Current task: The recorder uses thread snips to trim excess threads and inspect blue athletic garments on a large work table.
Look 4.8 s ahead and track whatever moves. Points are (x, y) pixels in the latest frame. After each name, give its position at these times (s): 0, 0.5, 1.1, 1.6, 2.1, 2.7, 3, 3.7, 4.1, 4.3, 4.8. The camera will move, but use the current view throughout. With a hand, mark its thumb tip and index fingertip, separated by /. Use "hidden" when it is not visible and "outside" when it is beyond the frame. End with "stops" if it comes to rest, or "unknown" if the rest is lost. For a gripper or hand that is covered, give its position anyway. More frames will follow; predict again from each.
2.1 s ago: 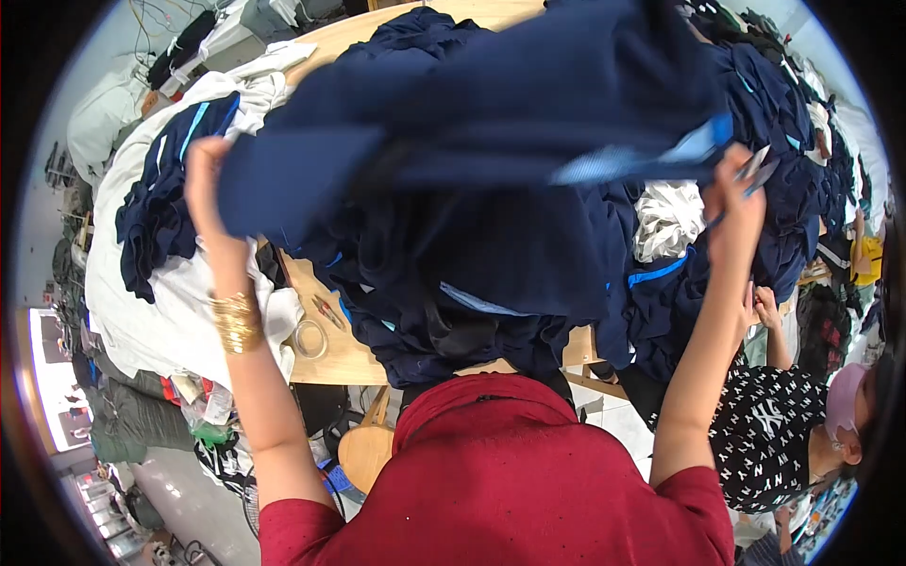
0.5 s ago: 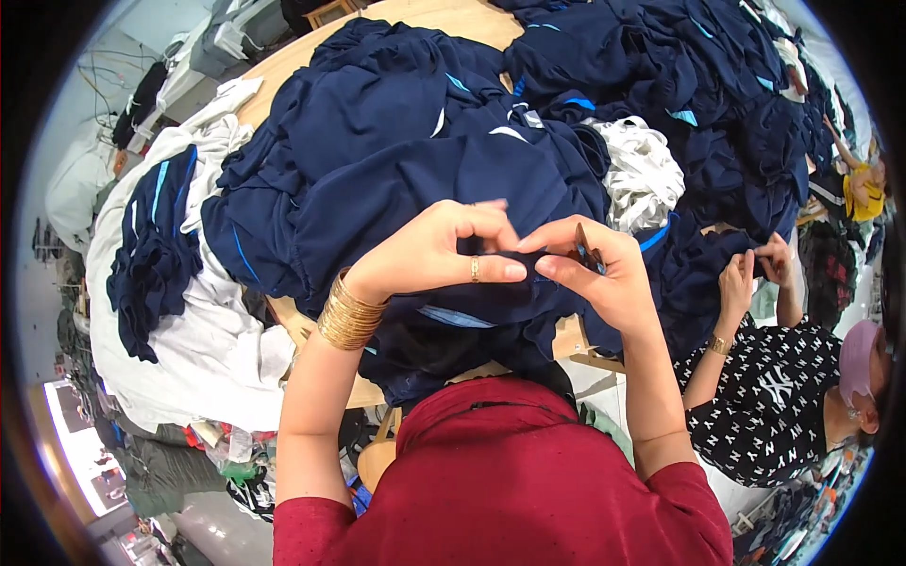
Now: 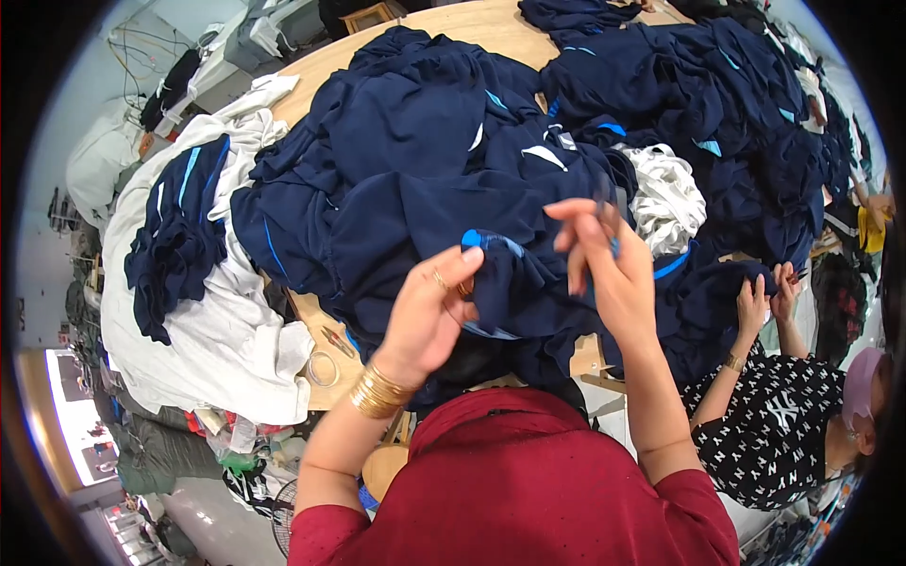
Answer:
navy track pants with blue stripes: (439, 248) (437, 245) (452, 249) (453, 250) (456, 252) (422, 268) (447, 244) (474, 270) (480, 263) (492, 280) (484, 275)
blue-handled thread snips: (609, 219) (570, 300) (564, 307) (567, 306) (588, 298) (616, 188) (630, 196) (644, 259) stops
left hand: (477, 250)/(497, 255) (508, 291)/(524, 271) (518, 299)/(528, 276) (523, 297)/(533, 279) (522, 297)/(533, 277) (335, 263)/(298, 235) (279, 283)/(273, 253) (391, 291)/(372, 247) (430, 316)/(424, 261) (431, 320)/(431, 256) (453, 311)/(440, 291)
right hand: (579, 220)/(557, 219) (552, 312)/(573, 291) (549, 317)/(571, 297) (552, 312)/(572, 298) (571, 303)/(578, 297) (565, 192)/(575, 179) (567, 177)/(576, 164) (517, 188)/(513, 180) (441, 266)/(443, 253) (440, 280)/(432, 273) (477, 288)/(472, 268)

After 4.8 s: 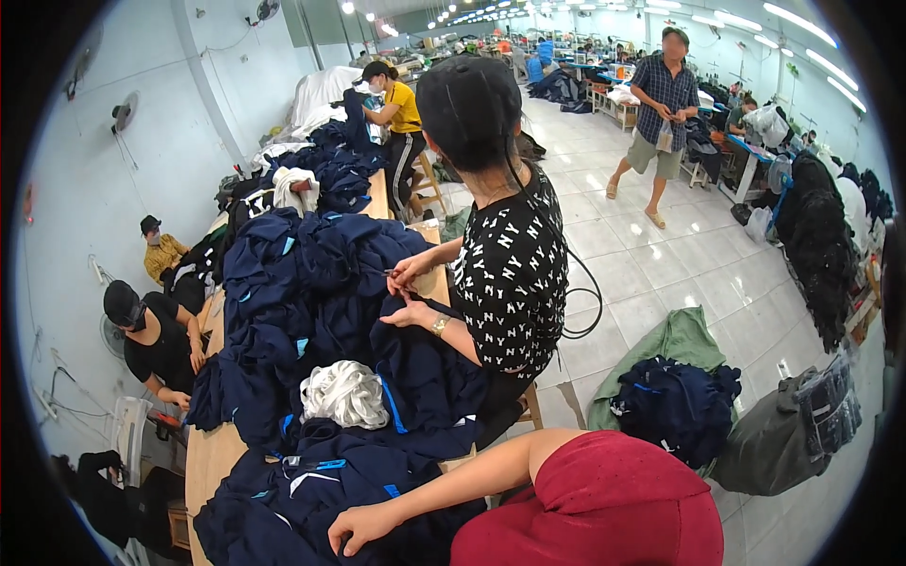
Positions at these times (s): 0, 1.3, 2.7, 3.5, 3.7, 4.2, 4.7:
navy track pants with blue stripes: (347, 549) (338, 544) (312, 553) outside (327, 561) (321, 541) (343, 548)
left hand: outside outside outside outside outside/(324, 565) outside outside
right hand: (351, 556)/(341, 555) outside outside (383, 316)/(387, 318) (366, 363)/(370, 370) (318, 546)/(305, 550) outside

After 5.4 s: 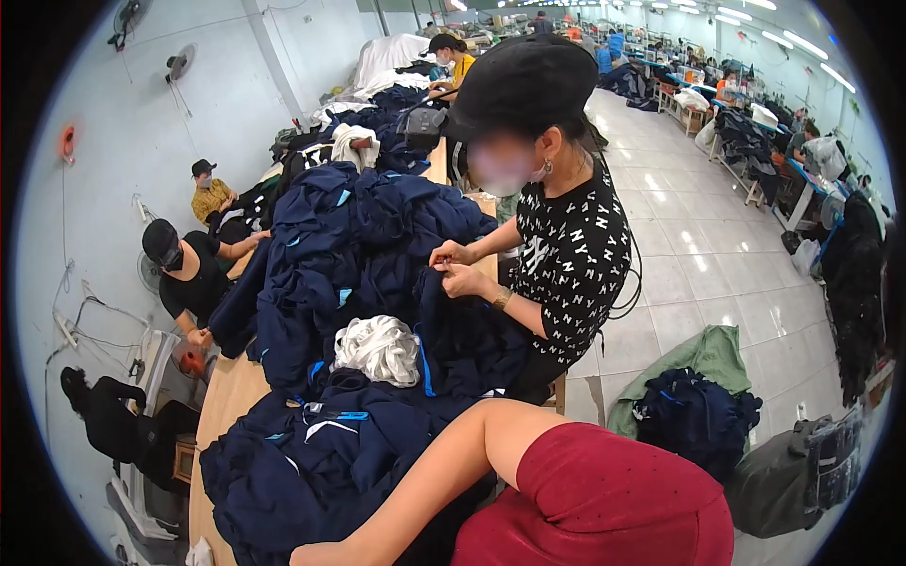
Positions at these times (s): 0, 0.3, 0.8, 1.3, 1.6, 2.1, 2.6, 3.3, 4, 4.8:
navy track pants with blue stripes: (340, 526) (304, 528) (357, 527) (292, 565) (301, 547) outside outside (303, 536) (320, 529) (218, 479)
left hand: (390, 535)/(382, 521) (356, 549)/(349, 535) (333, 564)/(324, 542) outside outside outside outside unknown
right hand: outside outside (274, 514)/(263, 506) (319, 537)/(320, 536) (250, 429)/(262, 439) (350, 563)/(336, 552) outside (284, 491)/(285, 485) (251, 499)/(234, 501) (131, 305)/(126, 311)

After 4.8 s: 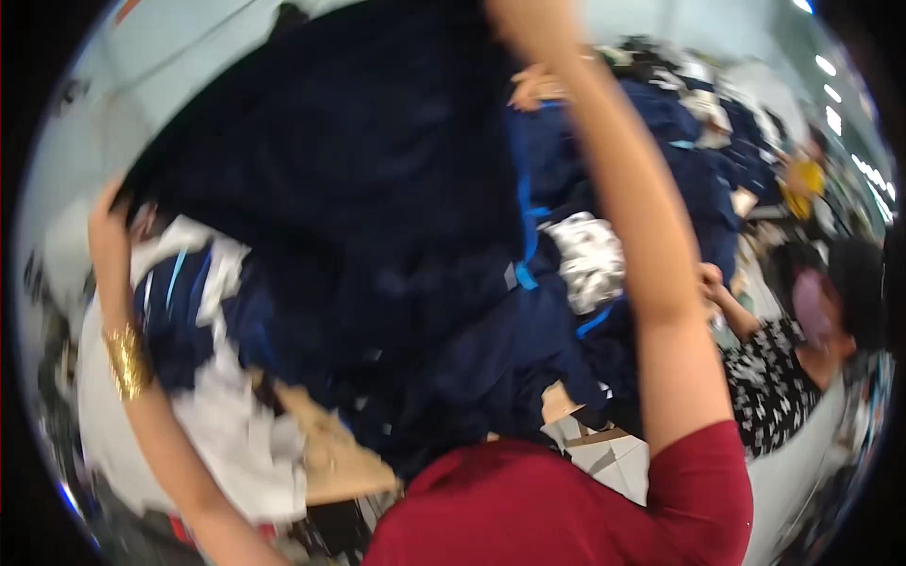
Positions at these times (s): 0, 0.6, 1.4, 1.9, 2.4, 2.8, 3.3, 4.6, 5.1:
navy track pants with blue stripes: (368, 198) (365, 334) (362, 342) (342, 324) (253, 273) (159, 356) stops
navy track pants with white stripes: (343, 239) (343, 239) (343, 239) (343, 239) (343, 239) (343, 239) (320, 276) (408, 299) (370, 311)
left hand: (121, 194)/(133, 177) (326, 438)/(299, 430) (336, 459)/(334, 447) (352, 422)/(367, 405) (156, 282)/(158, 269) (107, 399)/(112, 402) (276, 364)/(266, 347) (446, 366)/(422, 348) (367, 366)/(378, 364)
right hand: (493, 3)/(474, 1) (503, 394)/(497, 367) (503, 403)/(495, 375) (388, 449)/(353, 436) (368, 328)/(353, 315) (383, 337)/(375, 329) (368, 285)/(370, 279) (507, 266)/(478, 260) (492, 299)/(476, 299)

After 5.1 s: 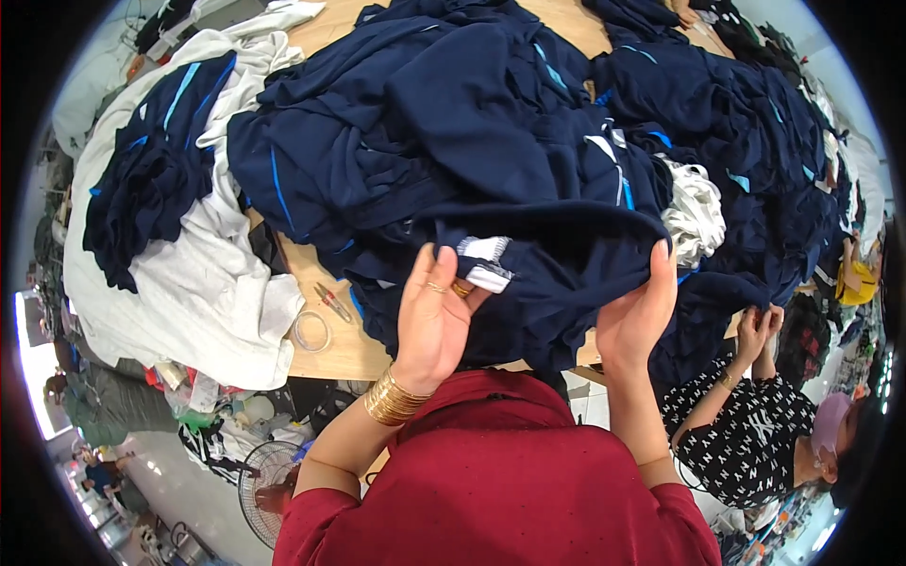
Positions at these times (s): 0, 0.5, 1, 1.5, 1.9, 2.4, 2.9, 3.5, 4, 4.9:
blue-handled thread snips: (626, 188) (626, 188) (628, 189) (656, 215) (586, 293) (581, 328) (565, 332) (567, 330) stops
navy track pants with white stripes: (510, 191) (461, 180) (477, 183) (479, 192) (484, 192) (485, 197) (491, 197) (498, 192) stops
left hand: (443, 248)/(458, 251) (427, 268)/(439, 250) (473, 285)/(469, 261) (489, 310)/(499, 299) (513, 313)/(525, 309) (521, 325)/(524, 307) (525, 326)/(525, 313) (528, 323)/(527, 304) (528, 322)/(527, 303) (523, 316)/(527, 297)
right hand: (653, 245)/(631, 230) (605, 226)/(609, 223) (617, 185)/(630, 182) (667, 201)/(660, 207) (597, 284)/(590, 292) (569, 341)/(576, 311) (549, 342)/(565, 321) (552, 341)/(569, 322) stops

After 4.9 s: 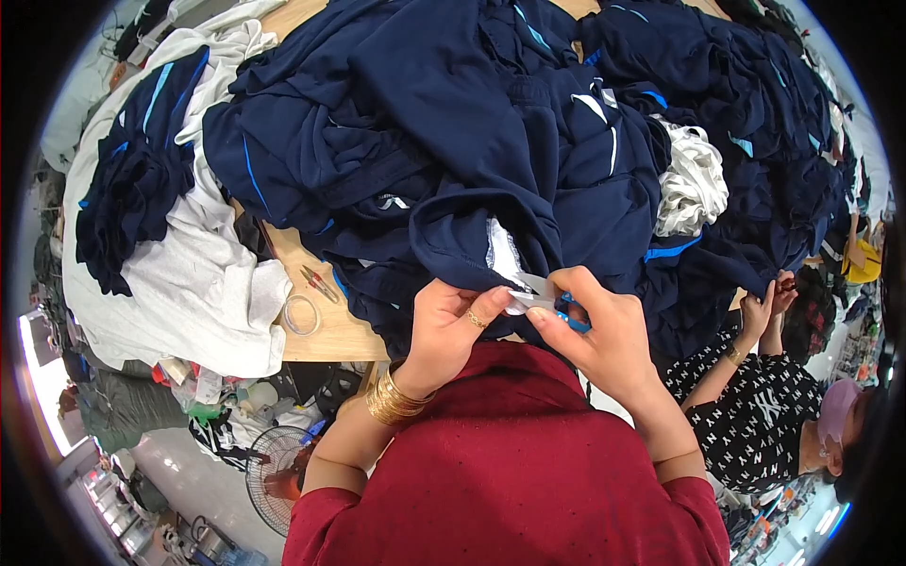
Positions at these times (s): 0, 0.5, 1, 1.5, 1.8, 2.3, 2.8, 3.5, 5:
blue-handled thread snips: (549, 300) (546, 300) (544, 298) (605, 265) (610, 258) (599, 205) (643, 206) (595, 211) (633, 287)
navy track pants with white stripes: (464, 153) (469, 153) (469, 151) (467, 155) (466, 155) (480, 183) (480, 188) (481, 187) (474, 177)
left hand: (500, 293)/(504, 271) (503, 296)/(507, 273) (504, 295)/(508, 273) (503, 296)/(506, 273) (505, 301)/(511, 279) (395, 290)/(410, 259) (305, 267)/(327, 243) (452, 240)/(455, 194) (522, 274)/(526, 217)
right hand: (531, 313)/(553, 291) (531, 314)/(549, 291) (530, 309)/(553, 300) (558, 289)/(568, 248) (566, 247)/(574, 252) (580, 209)/(575, 218) (622, 198)/(619, 215) (558, 223)/(543, 220) (595, 278)/(611, 247)

